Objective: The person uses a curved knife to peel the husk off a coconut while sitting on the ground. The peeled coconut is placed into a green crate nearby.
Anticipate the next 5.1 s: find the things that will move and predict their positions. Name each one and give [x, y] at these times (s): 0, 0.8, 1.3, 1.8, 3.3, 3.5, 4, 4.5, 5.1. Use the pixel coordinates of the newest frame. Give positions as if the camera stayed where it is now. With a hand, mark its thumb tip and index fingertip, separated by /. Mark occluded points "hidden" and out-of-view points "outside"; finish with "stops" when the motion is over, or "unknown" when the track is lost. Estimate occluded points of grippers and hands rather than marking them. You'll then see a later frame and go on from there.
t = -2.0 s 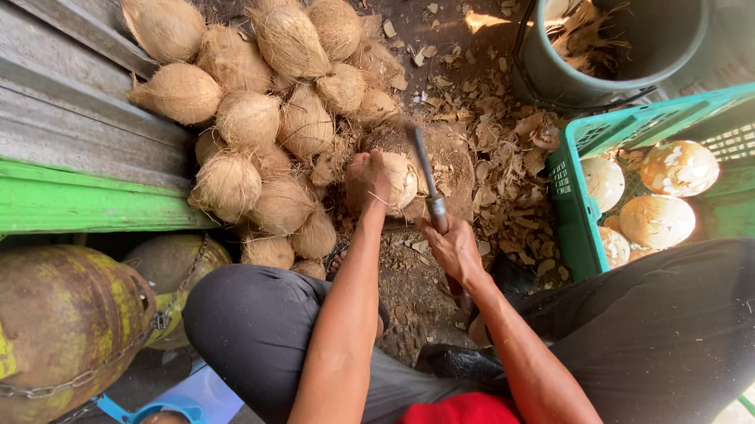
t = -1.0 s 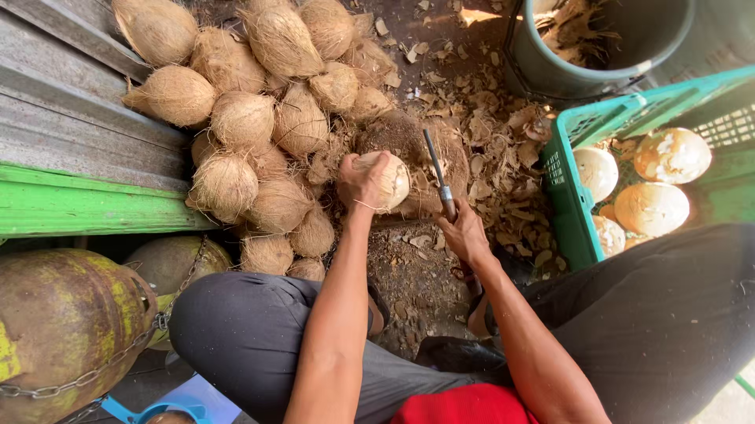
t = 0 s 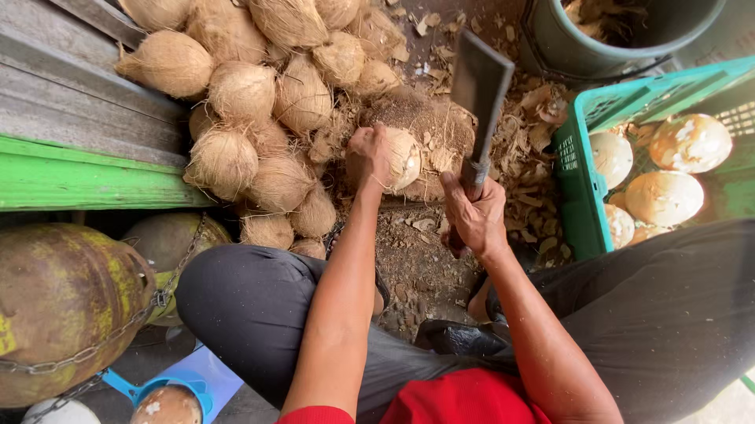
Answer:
cleaver-like knife with wooden handle: [475, 165] [445, 181] [435, 183] [432, 196] [447, 175] [446, 168] [442, 175] [434, 182] [441, 181]
right hand: [446, 185]/[454, 208] [434, 189]/[442, 210] [426, 203]/[434, 221] [426, 216]/[430, 226] [429, 188]/[429, 199] [429, 188]/[440, 205] [424, 191]/[427, 202] [428, 206]/[430, 215] [430, 195]/[438, 213]

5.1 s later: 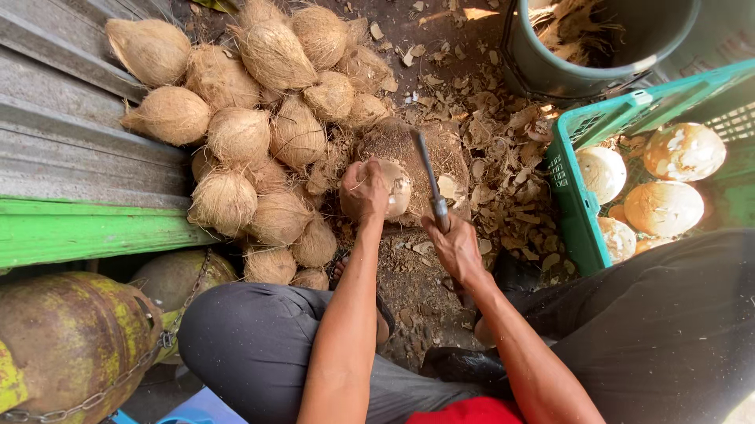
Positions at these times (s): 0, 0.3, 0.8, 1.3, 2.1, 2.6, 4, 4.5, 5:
cleaver-like knife with wooden handle: [439, 204] [435, 212] [438, 198] [433, 196] [439, 205] [418, 219] [432, 213] stops
left hand: [374, 161]/[371, 172] [365, 162]/[368, 172] [371, 156]/[370, 164] [366, 161]/[366, 173] [378, 166]/[367, 168] [372, 165]/[363, 174] [385, 159]/[362, 166] [388, 166]/[372, 168] [372, 169]/[355, 173]
right hand: [429, 218]/[439, 235] [422, 230]/[426, 244] [424, 221]/[425, 232] [419, 217]/[432, 237] [433, 223]/[436, 237] [426, 233]/[430, 245] [427, 230]/[426, 240] [429, 230]/[436, 244] [424, 231]/[435, 241]

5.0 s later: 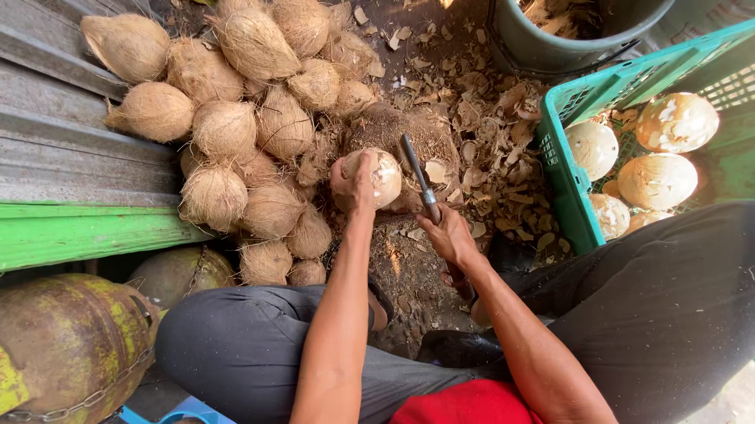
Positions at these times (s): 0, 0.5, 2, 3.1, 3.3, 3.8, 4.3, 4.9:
cleaver-like knife with wooden handle: [427, 196] [421, 200] [428, 187] [424, 197] [426, 198] [427, 198] [440, 186] [418, 197]
left hand: [364, 156]/[347, 162] [360, 142]/[358, 144] [368, 146]/[349, 148] [370, 148]/[351, 160] [373, 151]/[355, 159] [352, 155]/[348, 151] [367, 147]/[355, 146] [356, 139]/[349, 145]

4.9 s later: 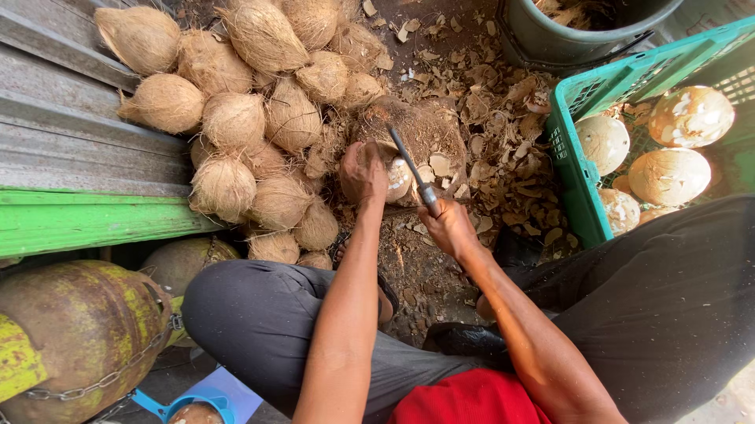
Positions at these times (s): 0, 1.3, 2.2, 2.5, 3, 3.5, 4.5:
cleaver-like knife with wooden handle: [425, 192] [431, 187] [432, 196] [437, 183] [431, 191] [437, 181] [434, 202]
left hand: [363, 133]/[356, 140] [364, 148]/[359, 151] [361, 144]/[362, 155] [367, 143]/[358, 149] [371, 145]/[364, 157] [360, 142]/[362, 155] [370, 157]/[363, 156]
right hand: [420, 210]/[426, 228] [429, 209]/[433, 217] [421, 214]/[433, 199] [425, 202]/[434, 215] [423, 208]/[435, 220] [426, 202]/[436, 216] [426, 226]/[432, 232]

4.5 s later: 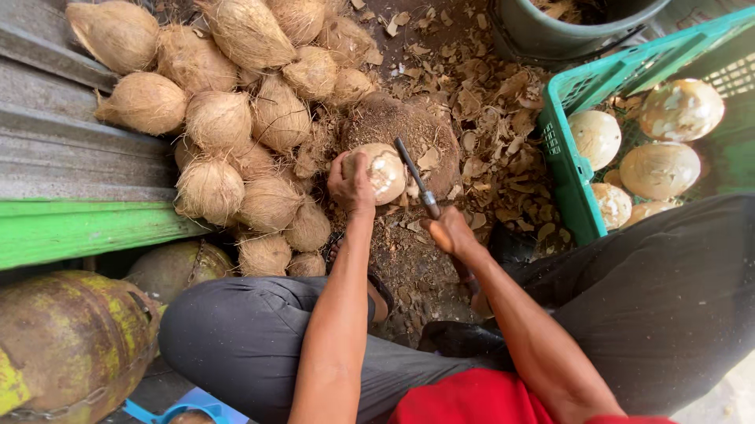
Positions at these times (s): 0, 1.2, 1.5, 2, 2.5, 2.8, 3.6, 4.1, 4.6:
partly peeled coconut: [376, 174] [370, 168] [380, 164] [383, 160] [384, 162] [385, 164] [386, 165] [386, 166] [373, 169]
cleaver-like knife with wooden handle: [427, 198] [489, 154] [426, 186] [433, 181] [427, 184] [431, 179] [435, 181] [435, 192] [430, 185]
left hand: [362, 154]/[354, 152] [352, 132]/[358, 147] [369, 130]/[379, 143] [375, 133]/[379, 150] [370, 127]/[374, 147] [370, 133]/[380, 144] [374, 138]/[377, 144] [388, 125]/[381, 141] [370, 145]/[361, 142]
right hand: [419, 222]/[426, 228] [471, 177]/[474, 189] [420, 204]/[427, 216] [421, 197]/[437, 215] [416, 199]/[433, 216] [418, 195]/[432, 212] [426, 209]/[437, 218] [422, 213]/[430, 224] [418, 206]/[432, 223]

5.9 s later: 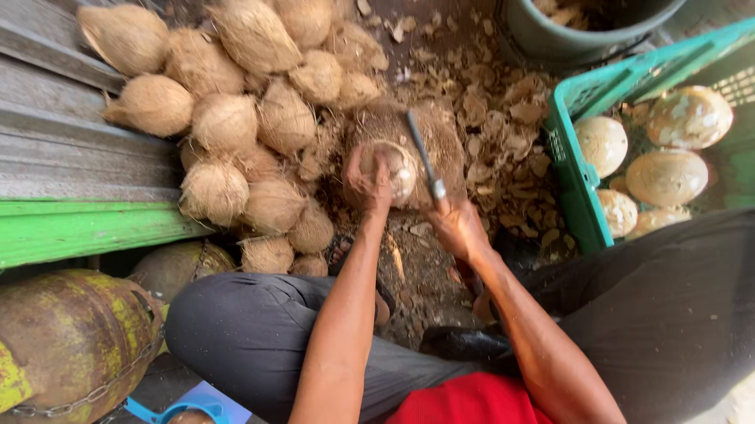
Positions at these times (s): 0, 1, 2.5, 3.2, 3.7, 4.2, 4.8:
cleaver-like knife with wooden handle: [436, 187] [417, 204] [416, 205] [429, 199] [442, 191] [451, 184] [431, 195]
left hand: [380, 147]/[365, 147] [356, 147]/[362, 163] [364, 140]/[364, 162] [377, 138]/[367, 150] [376, 138]/[372, 152] [380, 138]/[378, 152] [371, 140]/[371, 149]
right hand: [425, 213]/[429, 219] [429, 214]/[429, 224] [425, 219]/[428, 226] [425, 215]/[430, 224] [433, 213]/[447, 226] [433, 207]/[444, 223] [420, 221]/[432, 230]

